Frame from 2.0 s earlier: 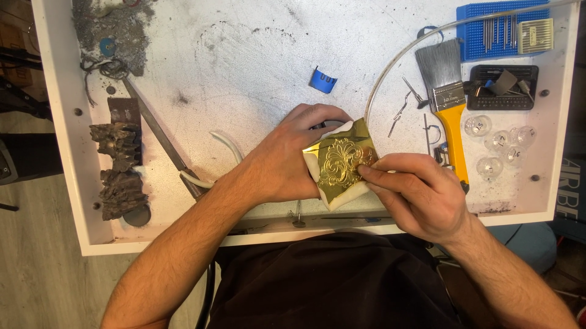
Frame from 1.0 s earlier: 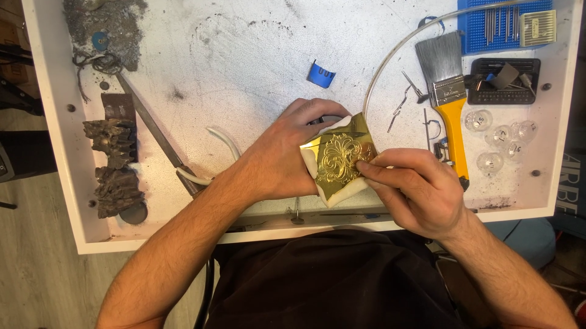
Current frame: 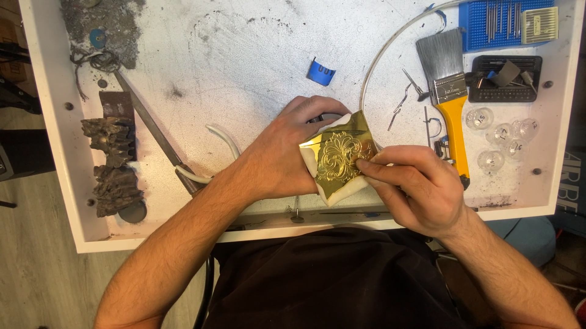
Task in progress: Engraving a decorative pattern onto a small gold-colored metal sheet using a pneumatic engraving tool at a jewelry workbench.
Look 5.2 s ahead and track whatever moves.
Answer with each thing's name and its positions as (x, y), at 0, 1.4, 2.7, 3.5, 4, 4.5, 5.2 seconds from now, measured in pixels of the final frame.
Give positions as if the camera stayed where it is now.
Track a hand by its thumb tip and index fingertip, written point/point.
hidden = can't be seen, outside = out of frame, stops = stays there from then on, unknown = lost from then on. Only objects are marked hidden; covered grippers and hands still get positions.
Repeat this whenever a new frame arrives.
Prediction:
pneumatic engraving handpiece with hose: (396, 180) (411, 187) (407, 190) (421, 186) (421, 177) (404, 185) (390, 176)
right hand: (368, 171)/(369, 163) (380, 178)/(380, 165) (377, 180)/(377, 170) (391, 174)/(393, 163) (393, 164)/(394, 152) (371, 168)/(375, 157) (357, 164)/(358, 152)

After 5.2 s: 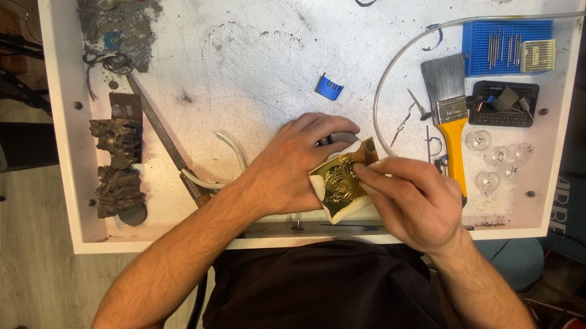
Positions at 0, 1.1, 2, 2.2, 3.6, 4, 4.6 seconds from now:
pneumatic engraving handpiece with hose: (394, 194) (391, 190) (387, 204) (383, 204) stops

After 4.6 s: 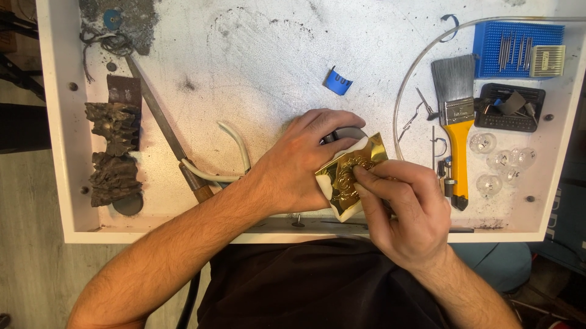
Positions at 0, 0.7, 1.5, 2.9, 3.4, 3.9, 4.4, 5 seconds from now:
engraved gold sheet on holder: (348, 176) (348, 176) (344, 165) stops
pneumatic engraving handpiece with hose: (388, 206) (389, 208) (385, 201) (382, 193) (383, 191) (388, 188) (392, 185) (391, 181)
right hand: (361, 178)/(365, 173) (366, 186)/(364, 171) (360, 171)/(359, 158) (362, 165)/(356, 157) (361, 164)/(358, 156) stops

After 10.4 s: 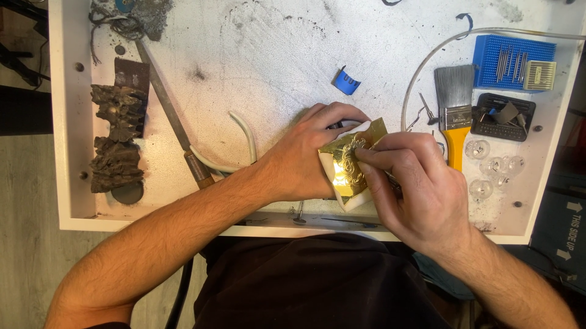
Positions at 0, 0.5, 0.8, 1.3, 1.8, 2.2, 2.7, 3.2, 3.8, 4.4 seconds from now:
engraved gold sheet on holder: (351, 163) (350, 163) (352, 162) (358, 165) (357, 172) (354, 174) (354, 173) (353, 173) (356, 173) (361, 172)
pneumatic engraving handpiece with hose: (393, 184) (391, 186) (396, 186) (425, 168) (407, 177) (396, 190) (394, 193) (392, 194) (402, 200) (450, 193)
left hand: (364, 178)/(369, 146) (365, 177)/(370, 142) (366, 178)/(370, 144) (362, 184)/(374, 137) (365, 189)/(375, 143) (365, 185)/(372, 147) (366, 187)/(371, 146) (363, 184)/(370, 145) (359, 190)/(370, 143) (364, 190)/(377, 142)
right hand: (367, 161)/(366, 150) (369, 159)/(366, 151) (369, 160)/(374, 151) (404, 157)/(415, 135) (380, 162)/(392, 146) (366, 167)/(375, 159) (363, 167)/(371, 162) (364, 167)/(371, 161) (375, 174)/(384, 169) (437, 198)/(450, 181)

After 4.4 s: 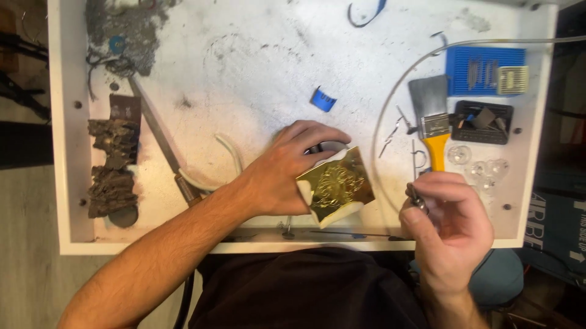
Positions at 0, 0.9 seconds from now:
pneumatic engraving handpiece with hose: (419, 201) (477, 255)
right hand: (407, 207)/(420, 189) (477, 232)/(457, 209)

